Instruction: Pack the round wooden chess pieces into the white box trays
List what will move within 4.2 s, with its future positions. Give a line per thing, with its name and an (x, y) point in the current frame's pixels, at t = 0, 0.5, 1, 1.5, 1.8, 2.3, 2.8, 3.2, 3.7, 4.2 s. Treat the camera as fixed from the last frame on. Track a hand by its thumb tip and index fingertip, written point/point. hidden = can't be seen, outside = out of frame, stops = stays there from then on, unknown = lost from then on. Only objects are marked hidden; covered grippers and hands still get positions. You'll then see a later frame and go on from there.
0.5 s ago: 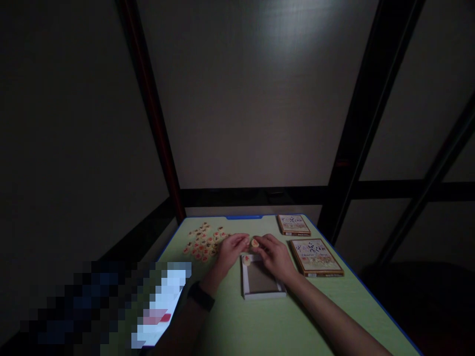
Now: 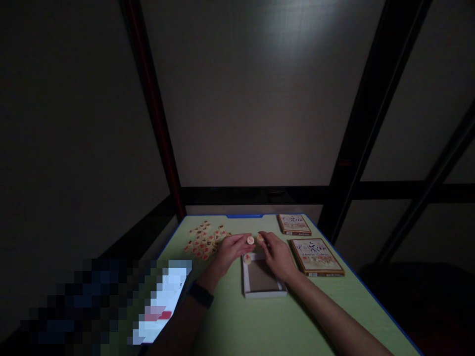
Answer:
round wooden chess piece: (260, 239) (260, 239) (255, 244) (255, 248) (254, 254) stops
round wooden chess piece: (250, 240) (251, 240) (253, 246) (253, 251) (254, 257) hidden hidden hidden hidden hidden
left hand: (251, 237)/(254, 238) (254, 244)/(255, 239) (256, 245)/(257, 241) (253, 245)/(254, 238) (246, 256)/(250, 248) (252, 265)/(253, 260) (248, 263)/(252, 260) (247, 263)/(252, 259) (248, 263)/(252, 260) (238, 246)/(243, 237)
right hand: (261, 241)/(256, 236) (259, 243)/(256, 236) (255, 248)/(251, 243) (255, 250)/(249, 244) (259, 258)/(254, 258) (258, 262)/(256, 259) (258, 264)/(254, 258) (258, 262)/(252, 259) (260, 264)/(252, 256) (263, 263)/(251, 250)

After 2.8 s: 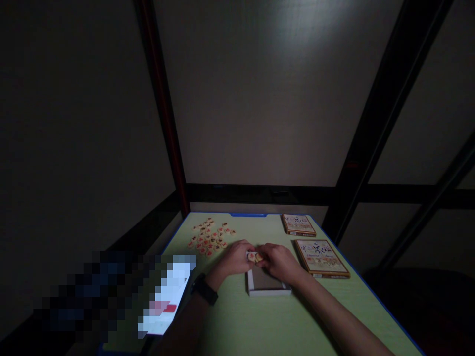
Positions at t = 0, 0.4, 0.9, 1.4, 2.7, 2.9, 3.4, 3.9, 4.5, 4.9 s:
round wooden chess piece: hidden hidden hidden hidden hidden hidden hidden hidden (260, 235) (247, 233)
left hand: (251, 262)/(256, 258) (250, 261)/(255, 258) (252, 262)/(256, 259) (242, 243)/(247, 235) (225, 226)/(227, 226) (218, 233)/(222, 233) (207, 253)/(210, 258) (216, 253)/(219, 256) (262, 239)/(262, 232) (249, 230)/(248, 230)
right hand: (262, 262)/(257, 256) (262, 261)/(256, 257) (264, 263)/(256, 254) (267, 261)/(255, 248) (268, 251)/(263, 251) (268, 251)/(262, 250) (267, 251)/(261, 250) (262, 251)/(256, 246) (269, 238)/(265, 230) (265, 241)/(263, 232)

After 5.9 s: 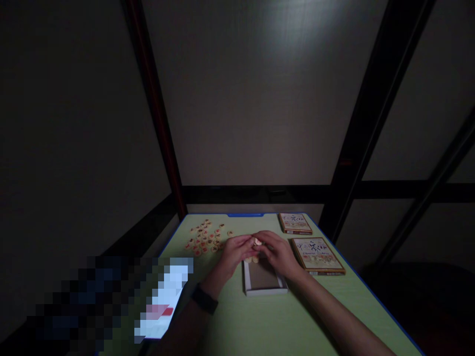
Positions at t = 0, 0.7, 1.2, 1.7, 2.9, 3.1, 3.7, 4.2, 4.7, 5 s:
round wooden chess piece: (258, 241) (258, 243) (262, 239) (258, 243) (254, 248) (254, 250) (250, 265) (262, 251) (261, 259) (261, 259)
round wooden chess piece: (255, 244) (254, 245) (249, 238) (253, 242) (253, 251) (254, 254) (258, 255) (261, 256) hidden hidden
left hand: (257, 241)/(258, 240) (257, 243)/(260, 238) (251, 235)/(252, 238) (256, 235)/(254, 241) (258, 243)/(253, 245) (259, 244)/(254, 247) (244, 241)/(244, 254) (253, 269)/(248, 256) stops
right hand: (257, 245)/(251, 239) (256, 245)/(251, 238) (259, 243)/(260, 239) (256, 248)/(255, 242) (255, 253)/(253, 249) (256, 254)/(256, 254) (252, 272)/(252, 273) (258, 253)/(266, 263) (260, 266)/(267, 271) (260, 267)/(266, 271)

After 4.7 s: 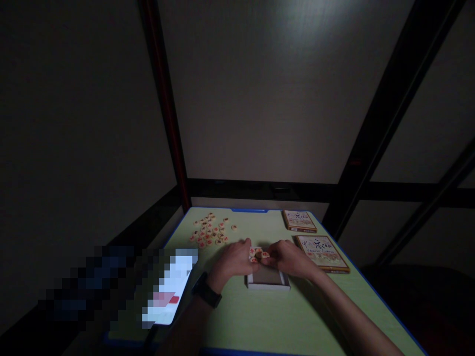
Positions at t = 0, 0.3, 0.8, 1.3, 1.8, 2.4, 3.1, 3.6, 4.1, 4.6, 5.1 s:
round wooden chess piece: (265, 254) (265, 254) (264, 252) (253, 260) stops
left hand: (256, 266)/(251, 252) (256, 264)/(252, 249) (252, 252)/(251, 255) (246, 249)/(248, 256) (247, 250)/(250, 255) (248, 248)/(249, 255) (247, 251)/(249, 254) (247, 253)/(249, 253) (247, 248)/(248, 253) (214, 225)/(216, 223) (215, 232)/(217, 226)
right hand: (265, 261)/(271, 266) (265, 262)/(270, 266) (263, 258)/(267, 263) (253, 266)/(258, 261) (253, 264)/(257, 261) (262, 260)/(263, 261) (262, 254)/(266, 258) (263, 254)/(267, 257) (263, 256)/(265, 259) (266, 241)/(268, 246) (268, 240)/(268, 245)

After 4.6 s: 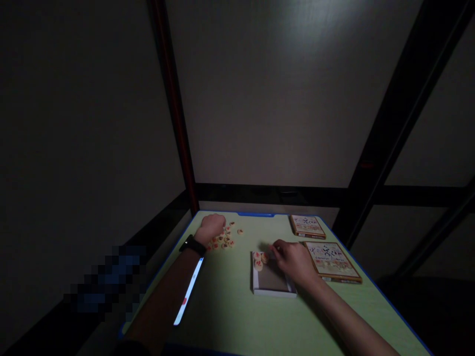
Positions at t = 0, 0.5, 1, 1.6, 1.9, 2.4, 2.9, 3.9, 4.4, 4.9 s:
round wooden chess piece: hidden hidden hidden hidden hidden hidden (244, 240) (273, 237) (272, 238) (270, 244)
round wooden chess piece: hidden hidden hidden (203, 232) (205, 237) hidden hidden (260, 234) (265, 239) (268, 245)
left hand: (220, 228)/(223, 227) (222, 235)/(223, 230) (209, 229)/(211, 231) (198, 235)/(203, 238) (202, 242)/(207, 243) (205, 247)/(207, 251) (242, 242)/(242, 243) (262, 233)/(261, 230) (268, 236)/(270, 237) (272, 243)/(272, 242)
right hand: (272, 246)/(274, 251) (274, 245)/(274, 250) (273, 245)/(275, 252) (272, 246)/(274, 252) (272, 246)/(273, 251) (271, 246)/(274, 253) (268, 239)/(265, 240) (269, 243)/(270, 234) (271, 241)/(268, 235) (269, 248)/(265, 238)

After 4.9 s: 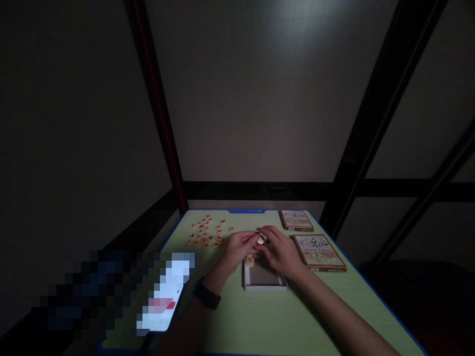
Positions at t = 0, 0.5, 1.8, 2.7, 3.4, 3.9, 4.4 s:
round wooden chess piece: (260, 240) (264, 238) (261, 242) (262, 259) stops
round wooden chess piece: (258, 241) (258, 237) (258, 244) (261, 262) stops
left hand: (263, 239)/(263, 238) (259, 235)/(260, 235) (258, 241)/(258, 238) (246, 228)/(244, 233) (251, 256)/(252, 250) (252, 270)/(252, 260) (251, 268)/(252, 260)
right hand: (260, 244)/(256, 235) (261, 241)/(264, 237) (256, 249)/(260, 240) (263, 261)/(263, 261) (268, 264)/(265, 262) (264, 265)/(258, 260) (265, 266)/(257, 261)

